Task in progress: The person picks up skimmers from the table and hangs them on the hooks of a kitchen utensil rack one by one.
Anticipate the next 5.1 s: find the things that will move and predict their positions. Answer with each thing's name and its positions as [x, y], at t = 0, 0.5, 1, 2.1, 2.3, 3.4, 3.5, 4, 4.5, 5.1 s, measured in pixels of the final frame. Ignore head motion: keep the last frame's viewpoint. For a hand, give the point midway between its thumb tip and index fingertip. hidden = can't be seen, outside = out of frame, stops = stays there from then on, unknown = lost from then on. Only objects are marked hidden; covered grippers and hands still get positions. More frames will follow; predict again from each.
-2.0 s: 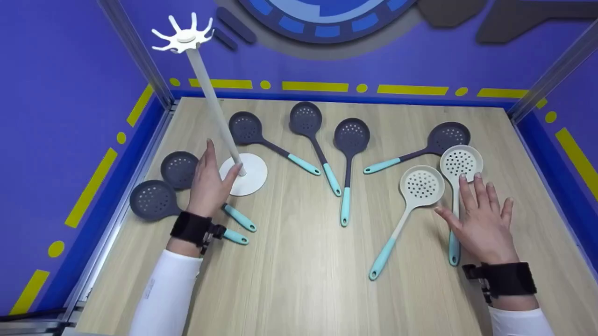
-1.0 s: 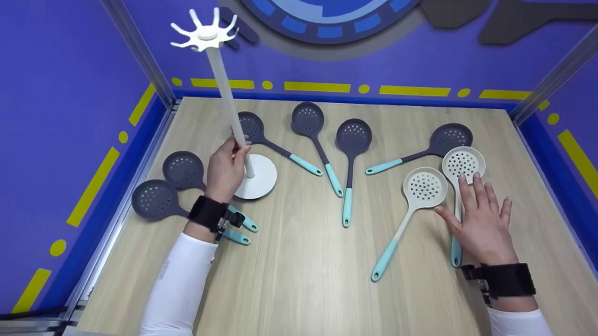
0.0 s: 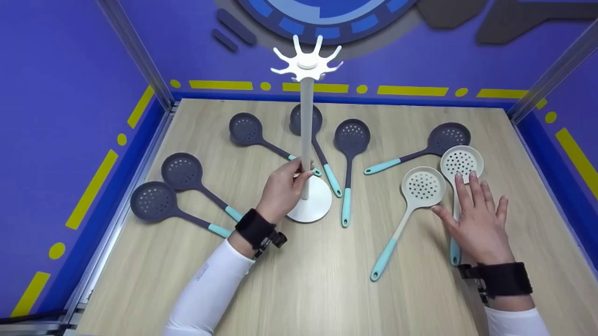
white skimmer with teal handle: [406, 216] [406, 216] [406, 216] [400, 218] [398, 215] [404, 136] [399, 135] [384, 140] [373, 145] [356, 148]

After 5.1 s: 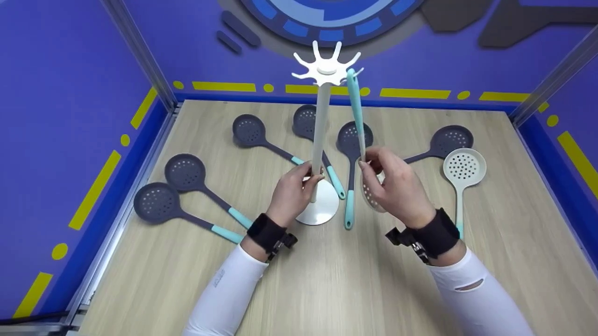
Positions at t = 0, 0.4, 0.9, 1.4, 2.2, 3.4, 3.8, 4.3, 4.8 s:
white skimmer with teal handle: [363, 150] [351, 149] [340, 144] stops
right hand: [365, 164] [352, 164] [338, 164] [333, 162] [334, 162] [371, 157] [397, 150] [422, 150] [421, 156]

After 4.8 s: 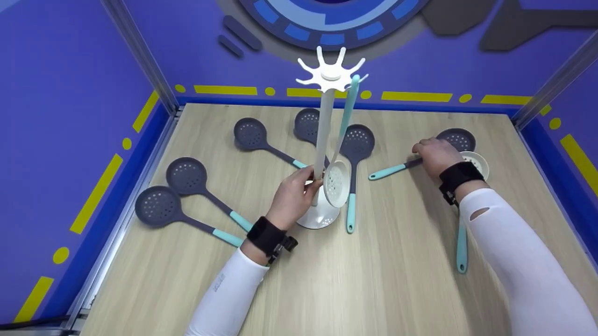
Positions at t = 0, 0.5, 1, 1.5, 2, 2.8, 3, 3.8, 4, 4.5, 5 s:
dark gray skimmer with teal handle: [420, 161] [425, 159] [423, 159] [424, 157] [420, 154] [414, 133] [414, 129] [424, 127] [420, 129] [413, 131] [408, 133]
right hand: [423, 159] [417, 165] [412, 167] [413, 163] [412, 160] [411, 136] [412, 133] [426, 135] [424, 137] [414, 142] [412, 145]

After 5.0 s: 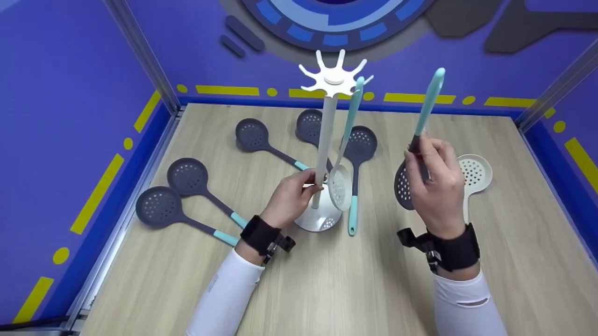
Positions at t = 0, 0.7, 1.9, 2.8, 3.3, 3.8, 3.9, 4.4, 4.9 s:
dark gray skimmer with teal handle: [416, 139] [408, 143] [396, 144] [386, 146] [379, 149] [373, 151] [372, 151] [366, 153] [361, 153]
right hand: [416, 148] [409, 152] [399, 154] [390, 156] [382, 158] [376, 161] [375, 162] [367, 166] [362, 168]

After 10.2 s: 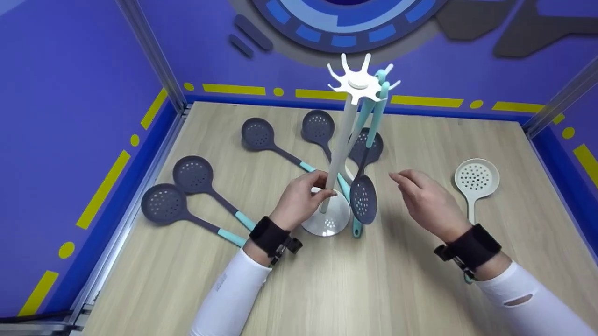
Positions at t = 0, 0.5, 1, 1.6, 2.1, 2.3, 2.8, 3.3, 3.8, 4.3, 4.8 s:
white skimmer with teal handle: [471, 212] [471, 212] [471, 212] [471, 212] [467, 211] [463, 206] [451, 201] [446, 197] [441, 188] [436, 178] [437, 167]
right hand: [398, 184] [438, 195] [461, 206] [466, 208] [467, 210] [463, 209] [457, 203] [450, 200] [443, 192] [437, 181] [438, 173]

